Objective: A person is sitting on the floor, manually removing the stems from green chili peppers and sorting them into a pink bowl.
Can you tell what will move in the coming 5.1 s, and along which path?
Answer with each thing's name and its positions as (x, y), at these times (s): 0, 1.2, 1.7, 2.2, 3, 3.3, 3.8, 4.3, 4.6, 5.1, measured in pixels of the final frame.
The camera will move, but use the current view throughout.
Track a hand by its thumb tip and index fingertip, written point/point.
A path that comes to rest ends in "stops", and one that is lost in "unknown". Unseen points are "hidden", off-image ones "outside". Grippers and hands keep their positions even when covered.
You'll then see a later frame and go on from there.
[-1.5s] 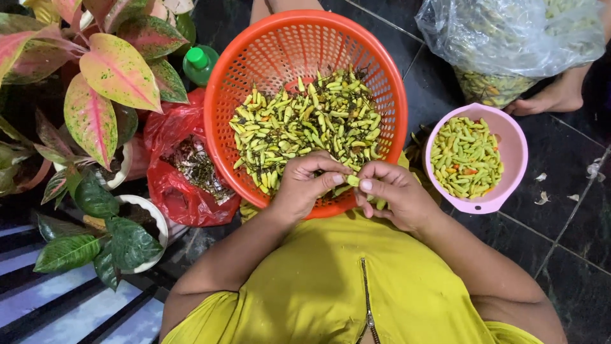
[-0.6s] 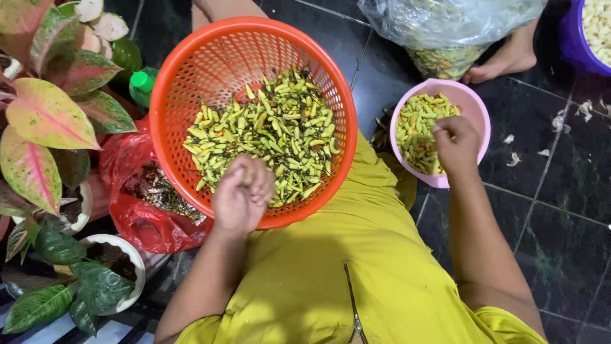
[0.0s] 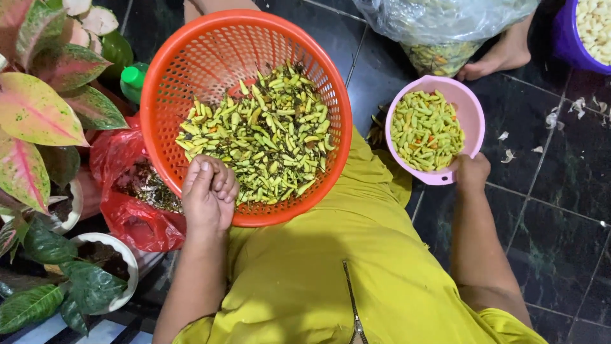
pink plastic bowl: (434, 130) (544, 163) (544, 163) (544, 163) (544, 163) (553, 168) (499, 149) (451, 154) stops
small bunch of green chilies: hidden hidden hidden hidden hidden hidden hidden hidden (290, 185) (296, 166)
left hand: (207, 163)/(212, 172) (213, 177)/(218, 185) (213, 185)/(217, 193) (215, 183)/(219, 191) (212, 185)/(218, 201) (225, 183)/(229, 173) (265, 157)/(268, 146) (273, 169)/(281, 165) (287, 186)/(295, 183) (287, 169)/(291, 168)
right hand: (463, 162)/(460, 153) (435, 169)/(448, 168) (377, 157)/(381, 165) (418, 112)/(422, 105) (529, 123)/(531, 127) (521, 140)/(531, 151) (454, 150)/(461, 157) (380, 135)/(378, 126) (293, 182)/(289, 176) (300, 163)/(290, 150)

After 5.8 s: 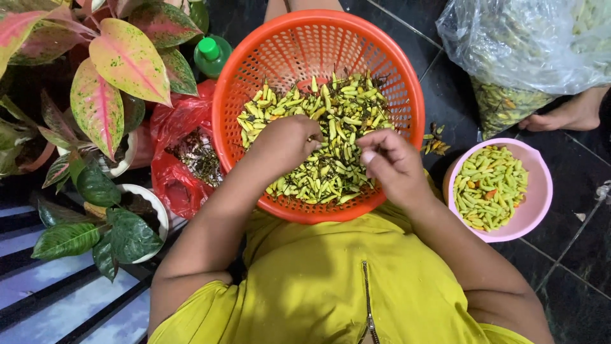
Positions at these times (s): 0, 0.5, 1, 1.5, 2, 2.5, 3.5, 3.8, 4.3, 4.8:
small bunch of green chilies: (358, 161) (361, 161) (382, 161) (373, 165) (364, 168) (354, 172) (380, 156) (357, 155) (348, 168) (356, 176)
left hand: (313, 142)/(318, 137) (328, 140)/(336, 143) (286, 149)/(286, 139) (318, 157)/(328, 153) (342, 168)/(342, 162) (298, 141)/(302, 138) (330, 140)/(335, 137) (341, 152)/(345, 154) (329, 172)/(334, 166) (329, 193)/(333, 189)
right hand: (366, 156)/(360, 142) (370, 160)/(367, 154) (385, 148)/(371, 143) (346, 163)/(339, 148) (345, 170)/(346, 165) (352, 174)/(350, 175) (361, 158)/(361, 138) (362, 156)/(363, 146) (353, 170)/(356, 161) (367, 170)/(369, 170)

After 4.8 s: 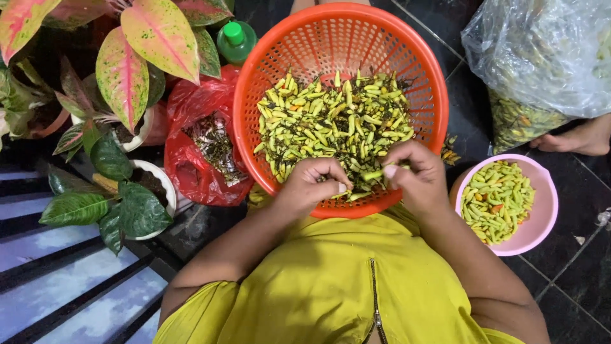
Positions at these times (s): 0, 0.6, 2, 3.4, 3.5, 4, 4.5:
small bunch of green chilies: (374, 175) (387, 173) (400, 177) (411, 155) (405, 163) (397, 148) (456, 174)
yellowish chili pepper: hidden hidden hidden hidden hidden (371, 143) (436, 149)
left hand: (346, 189)/(352, 184) (227, 139)/(228, 137) (309, 102)/(305, 91) (331, 114)/(335, 110) (341, 127)/(345, 124) (358, 150)/(363, 141) (339, 142)/(346, 130)
right hand: (387, 170)/(388, 170) (400, 169)/(399, 165) (407, 173)/(404, 170) (421, 154)/(408, 140) (400, 146)/(393, 135) (374, 150)/(375, 134) (459, 145)/(458, 142)

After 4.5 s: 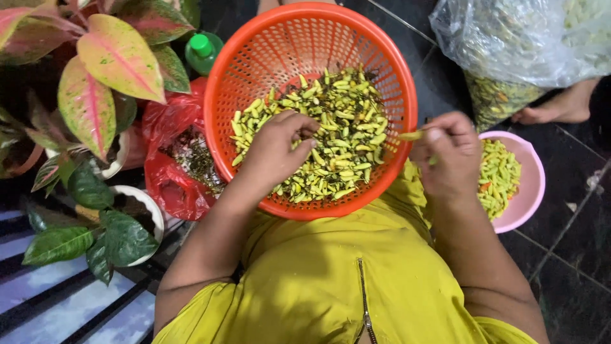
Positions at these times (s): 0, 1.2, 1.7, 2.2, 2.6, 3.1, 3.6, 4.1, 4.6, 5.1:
handful of pale green chilies: hidden (332, 147) (306, 144) (307, 145) (328, 151) (351, 165) (356, 161) (345, 191) (333, 184) (358, 187)
left hand: (311, 142)/(316, 129) (329, 155)/(336, 138) (301, 150)/(297, 137) (304, 152)/(297, 140) (323, 156)/(318, 143) (341, 169)/(341, 158) (364, 184)/(353, 164) (337, 172)/(335, 164) (316, 176)/(316, 172) (305, 172)/(307, 175)
right hand: (431, 130)/(430, 127) (528, 141)/(523, 138) (493, 189)/(504, 185) (494, 180)/(499, 179) (461, 134)/(466, 126) (359, 169)/(347, 147) (362, 139)/(349, 143) (341, 175)/(339, 180) (327, 186)/(331, 191) (353, 173)/(341, 182)

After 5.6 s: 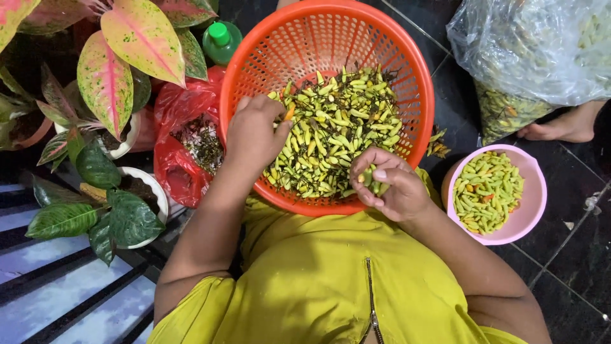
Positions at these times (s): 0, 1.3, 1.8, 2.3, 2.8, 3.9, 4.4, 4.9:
handful of pale green chilies: (371, 179) (373, 170) (404, 174) (399, 167) (388, 177) (364, 162) (363, 173) (364, 165)
orange chili pepper: (288, 114) (356, 174) (402, 165) (395, 166) (378, 172) (369, 183) (379, 190) (381, 191)
left hand: (287, 127)/(281, 116) (332, 177)/(335, 171) (201, 159)/(201, 135) (288, 133)/(274, 135) (316, 157)/(315, 142) (355, 157)/(357, 152) (352, 172)/(353, 170) (358, 162)/(356, 155)
right hand: (378, 176)/(358, 168) (360, 176)/(362, 170) (414, 164)/(407, 156) (412, 162)/(396, 146) (380, 162)/(373, 152) (370, 160)/(364, 163) (366, 164)/(364, 169) (364, 167)/(363, 168)

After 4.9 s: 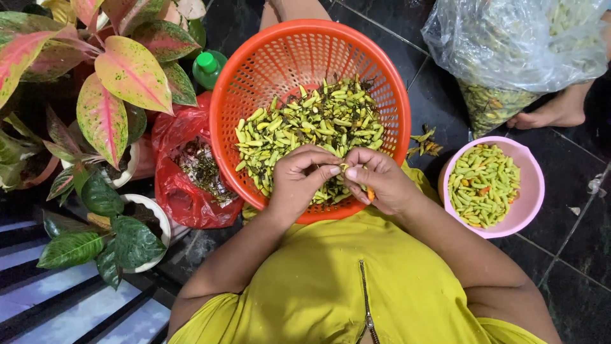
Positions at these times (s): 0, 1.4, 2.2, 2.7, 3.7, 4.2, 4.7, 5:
handful of pale green chilies: (347, 170) (379, 173) (346, 180) (371, 173) (379, 175) (377, 171) (364, 166) (364, 173)
orange chili pepper: (370, 194) (392, 182) (386, 186) (383, 188) (389, 185) (387, 183) (382, 184) (379, 185)
left hand: (340, 168)/(338, 162) (254, 147)/(257, 138) (333, 178)/(327, 169) (217, 152)/(219, 154) (257, 123)/(261, 116) (268, 135)/(269, 117) (346, 181)/(345, 162) (342, 164)/(329, 144)
right hand: (348, 173)/(348, 173) (387, 166)/(379, 163) (341, 170)/(341, 176) (368, 153)/(364, 170) (386, 165)/(374, 169) (385, 156)/(373, 163) (356, 164)/(355, 155) (360, 167)/(354, 160)

